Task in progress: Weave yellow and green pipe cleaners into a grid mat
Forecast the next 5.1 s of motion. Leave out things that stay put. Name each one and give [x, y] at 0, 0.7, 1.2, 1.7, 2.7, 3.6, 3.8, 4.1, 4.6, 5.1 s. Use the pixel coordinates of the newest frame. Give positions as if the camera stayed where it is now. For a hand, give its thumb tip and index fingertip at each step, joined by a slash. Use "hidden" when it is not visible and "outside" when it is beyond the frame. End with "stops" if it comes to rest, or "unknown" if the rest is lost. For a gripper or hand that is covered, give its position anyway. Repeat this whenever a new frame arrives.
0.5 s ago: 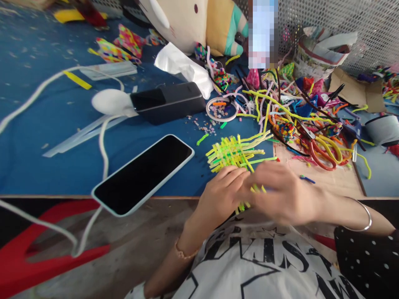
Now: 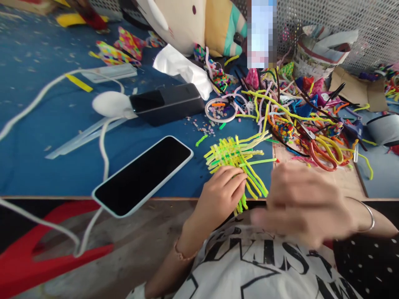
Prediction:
left hand: [243, 178]/[249, 179] [241, 176]/[246, 181] [243, 174]/[248, 176] [243, 180]/[251, 174] [242, 184]/[246, 178] [242, 183]/[247, 175] [241, 182]/[247, 172] [239, 179]/[245, 172] [237, 176]/[240, 174] [232, 164]/[235, 172]
right hand: [264, 200]/[246, 209] [249, 164]/[244, 170] [248, 163]/[245, 170] [259, 159]/[257, 167] [244, 164]/[241, 170] [244, 164]/[240, 167] [246, 163]/[240, 167] [249, 165]/[240, 168] [244, 163]/[238, 167] [244, 162]/[241, 167]

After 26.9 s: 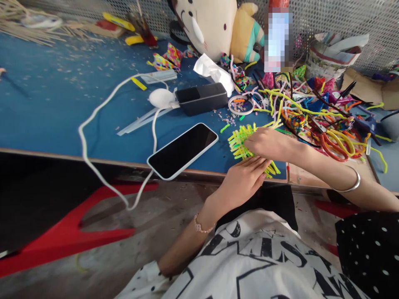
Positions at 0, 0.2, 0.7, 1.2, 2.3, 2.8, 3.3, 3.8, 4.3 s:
left hand: [264, 172]/[272, 160] [265, 172]/[272, 161] [265, 172]/[272, 164] [263, 172]/[273, 161] [254, 171]/[270, 166] stops
right hand: [253, 144]/[253, 150] [252, 144]/[251, 149] [247, 148]/[248, 153] [245, 147]/[246, 151] [245, 139]/[243, 144] [241, 141]/[241, 146] [240, 142]/[242, 150] [242, 144]/[240, 150] [246, 143]/[245, 150]

